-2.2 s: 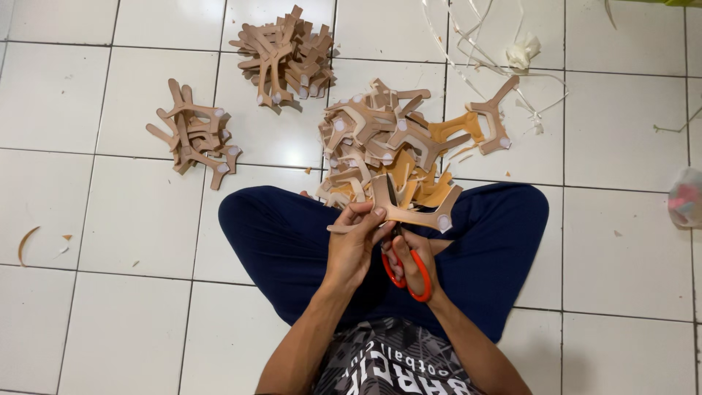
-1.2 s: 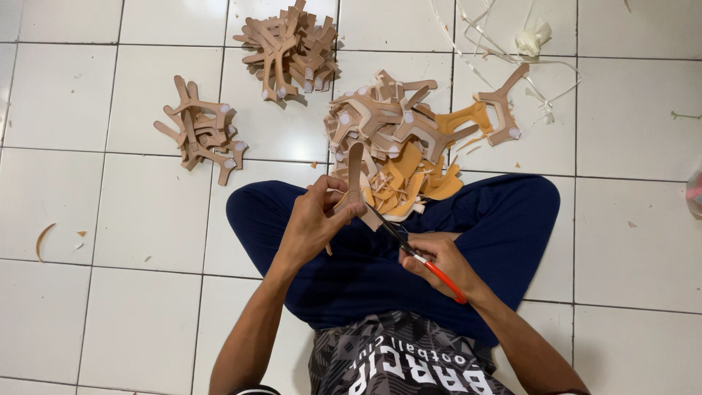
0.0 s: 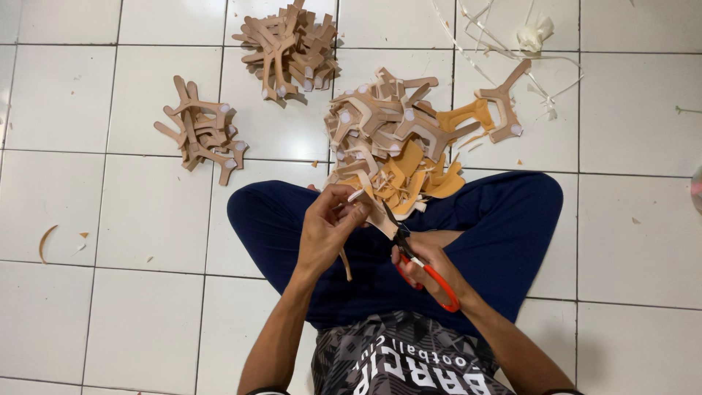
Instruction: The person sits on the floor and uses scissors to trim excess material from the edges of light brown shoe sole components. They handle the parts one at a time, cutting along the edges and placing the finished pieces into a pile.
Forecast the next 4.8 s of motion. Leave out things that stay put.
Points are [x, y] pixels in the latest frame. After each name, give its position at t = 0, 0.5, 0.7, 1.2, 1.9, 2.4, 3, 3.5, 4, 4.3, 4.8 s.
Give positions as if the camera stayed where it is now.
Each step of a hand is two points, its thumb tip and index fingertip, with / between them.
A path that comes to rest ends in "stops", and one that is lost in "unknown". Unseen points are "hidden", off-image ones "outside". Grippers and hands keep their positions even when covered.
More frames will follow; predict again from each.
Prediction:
large red-handled scissors: [414, 258] [417, 260] [435, 236] [446, 204] [431, 195] [441, 194] [434, 193] [430, 195] [429, 199] [448, 198] [461, 170]
light brown branched shoe piece: [367, 211] [370, 216] [367, 202] [247, 199] [265, 52] [265, 52] [260, 41] [268, 33] stops
light brown shoe piece with yellow backing: [432, 132] [432, 132] [432, 132] [432, 132] [432, 132] [432, 132] [432, 132] [432, 132] [432, 132] [427, 143] [422, 167]
left hand: [366, 208]/[362, 197] [370, 212]/[366, 204] [368, 223]/[366, 223] [240, 194]/[210, 194] [302, 119]/[295, 113] [257, 100]/[241, 82] [291, 84]/[279, 50] [323, 103]/[318, 88] [412, 129]/[422, 105] [431, 154]/[431, 132] [419, 190]/[411, 187]
right hand: [411, 266]/[397, 266] [406, 261]/[407, 274] [431, 233]/[418, 239] [446, 197]/[431, 209] [433, 183]/[419, 197] [443, 181]/[428, 196] [433, 181]/[421, 195] [427, 185]/[417, 201] [423, 189]/[414, 204] [450, 181]/[436, 195] [441, 167]/[448, 160]

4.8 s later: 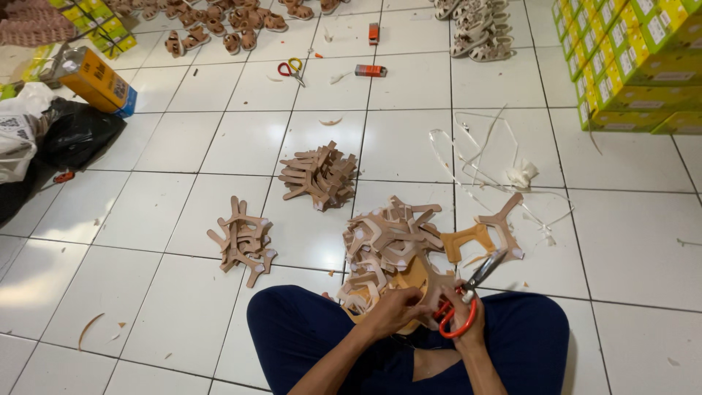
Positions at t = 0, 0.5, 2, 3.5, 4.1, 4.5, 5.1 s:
large red-handled scissors: [467, 293] [470, 298] [441, 291] [437, 298] stops
light brown shoe piece with yellow backing: [433, 287] [439, 295] [413, 288] stops
left hand: [427, 309]/[420, 306] [340, 185]/[319, 165] [294, 140]/[266, 117] [403, 296]/[404, 289] [399, 288]/[397, 285] stops
right hand: [448, 289]/[455, 283] [454, 286]/[458, 276] [422, 290]/[425, 282] [419, 296]/[421, 289] stops

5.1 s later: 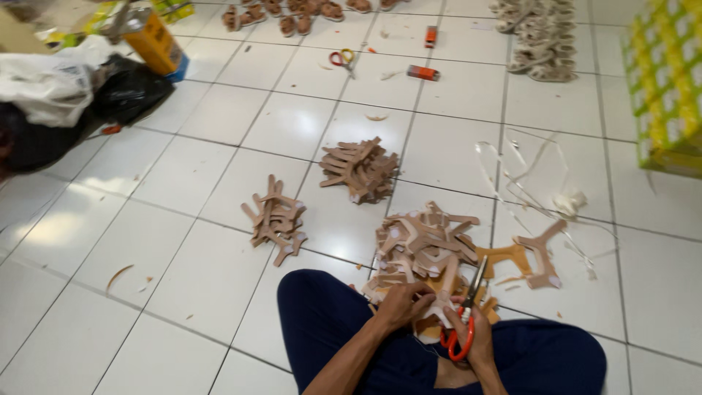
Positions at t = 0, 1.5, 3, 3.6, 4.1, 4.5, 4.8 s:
light brown shoe piece with yellow backing: [443, 298] [433, 294] stops
left hand: [433, 298]/[432, 293] [351, 139]/[321, 101] [335, 132]/[307, 89] [417, 258]/[420, 250] [428, 298]/[427, 290] [431, 299]/[431, 285] [377, 183]/[343, 160]
right hand: [446, 309]/[449, 300] [438, 300]/[442, 293] [432, 299]/[438, 292] [443, 298]/[448, 290] stops

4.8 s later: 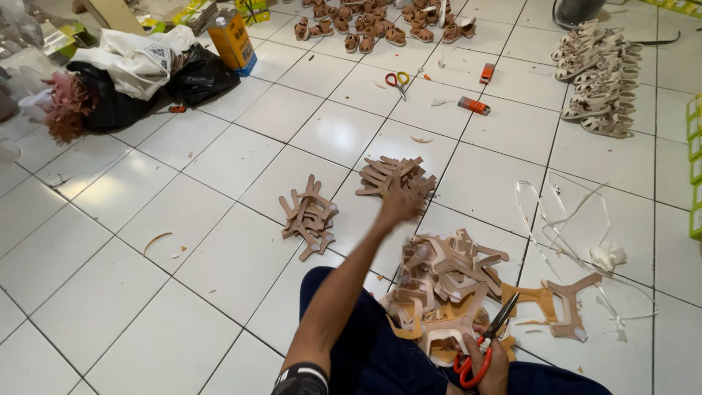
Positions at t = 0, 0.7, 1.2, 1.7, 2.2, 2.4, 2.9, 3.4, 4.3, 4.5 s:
left hand: [425, 197]/[393, 168] [448, 233]/[444, 231] [451, 322]/[449, 321] [452, 319]/[451, 318] [453, 318]/[452, 314] [452, 316]/[449, 313] [451, 318]/[449, 313] [456, 261]/[441, 248] [401, 144]/[375, 106] [391, 141]/[376, 93]

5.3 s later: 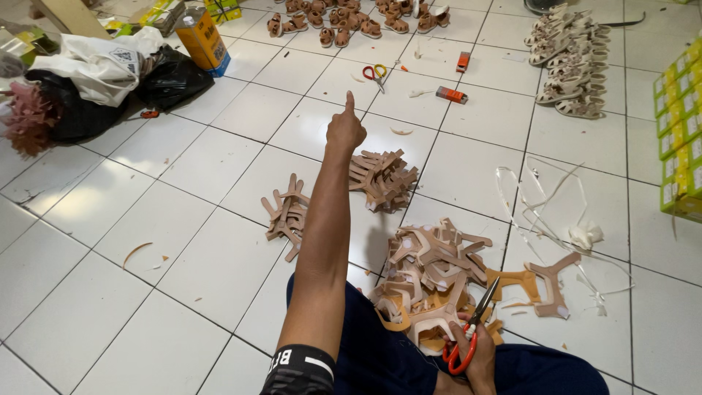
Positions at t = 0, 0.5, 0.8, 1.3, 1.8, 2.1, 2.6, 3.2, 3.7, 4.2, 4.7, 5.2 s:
large red-handled scissors: [471, 328] [478, 330] [471, 332] [449, 344] [445, 346] [445, 346] [471, 331] [485, 332] [445, 337] [460, 341] [460, 324] [438, 326]
light brown shoe piece with yellow backing: [445, 313] [453, 312] [449, 312] [427, 278] [433, 285] [434, 287] [441, 313] [441, 296] [428, 290] [438, 296] [462, 285] [414, 290]
left hand: [361, 124]/[348, 76] [448, 306]/[450, 299] [439, 310]/[438, 307] [419, 276]/[417, 272] [426, 288]/[427, 282] [426, 289]/[427, 284] [433, 302]/[435, 297] [415, 302]/[412, 287] [410, 297]/[408, 284] [416, 306]/[418, 292] [429, 312]/[430, 292] [428, 310]/[429, 308]
right hand: [451, 320]/[456, 315] [459, 323]/[462, 315] [453, 324]/[458, 316] [461, 327]/[432, 334] [463, 335]/[426, 343] [462, 336]/[426, 346] [449, 323]/[453, 321] [472, 319]/[485, 310] [426, 343]/[452, 326] [446, 331]/[451, 330] [449, 316]/[464, 311] [430, 321]/[444, 313]

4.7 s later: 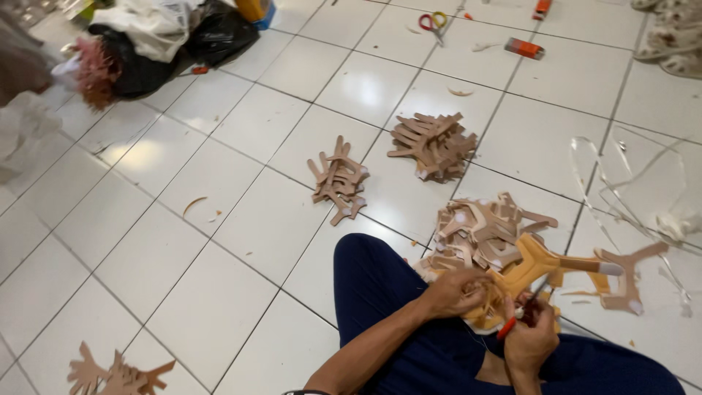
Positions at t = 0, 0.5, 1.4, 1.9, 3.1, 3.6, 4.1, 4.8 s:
large red-handled scissors: [519, 309] [493, 308] [485, 317] [487, 319] [531, 317] [510, 323] [518, 321] [490, 360]
light brown shoe piece with yellow backing: [526, 269] [469, 268] [448, 226] [451, 230] [495, 307] [497, 312] [494, 312] [477, 295]
left hand: [484, 294]/[488, 272] [483, 291]/[483, 288] [459, 246]/[458, 246] [462, 252]/[463, 253] [492, 322]/[492, 325] [493, 305]/[493, 293] [482, 296]/[482, 300] [477, 278]/[473, 278]
right hand: [507, 299]/[525, 296] [484, 302]/[501, 296] [499, 306]/[467, 316] [501, 307]/[467, 319] [503, 308]/[518, 302] [497, 311]/[509, 303] [495, 311]/[506, 304] [500, 356]/[471, 363]

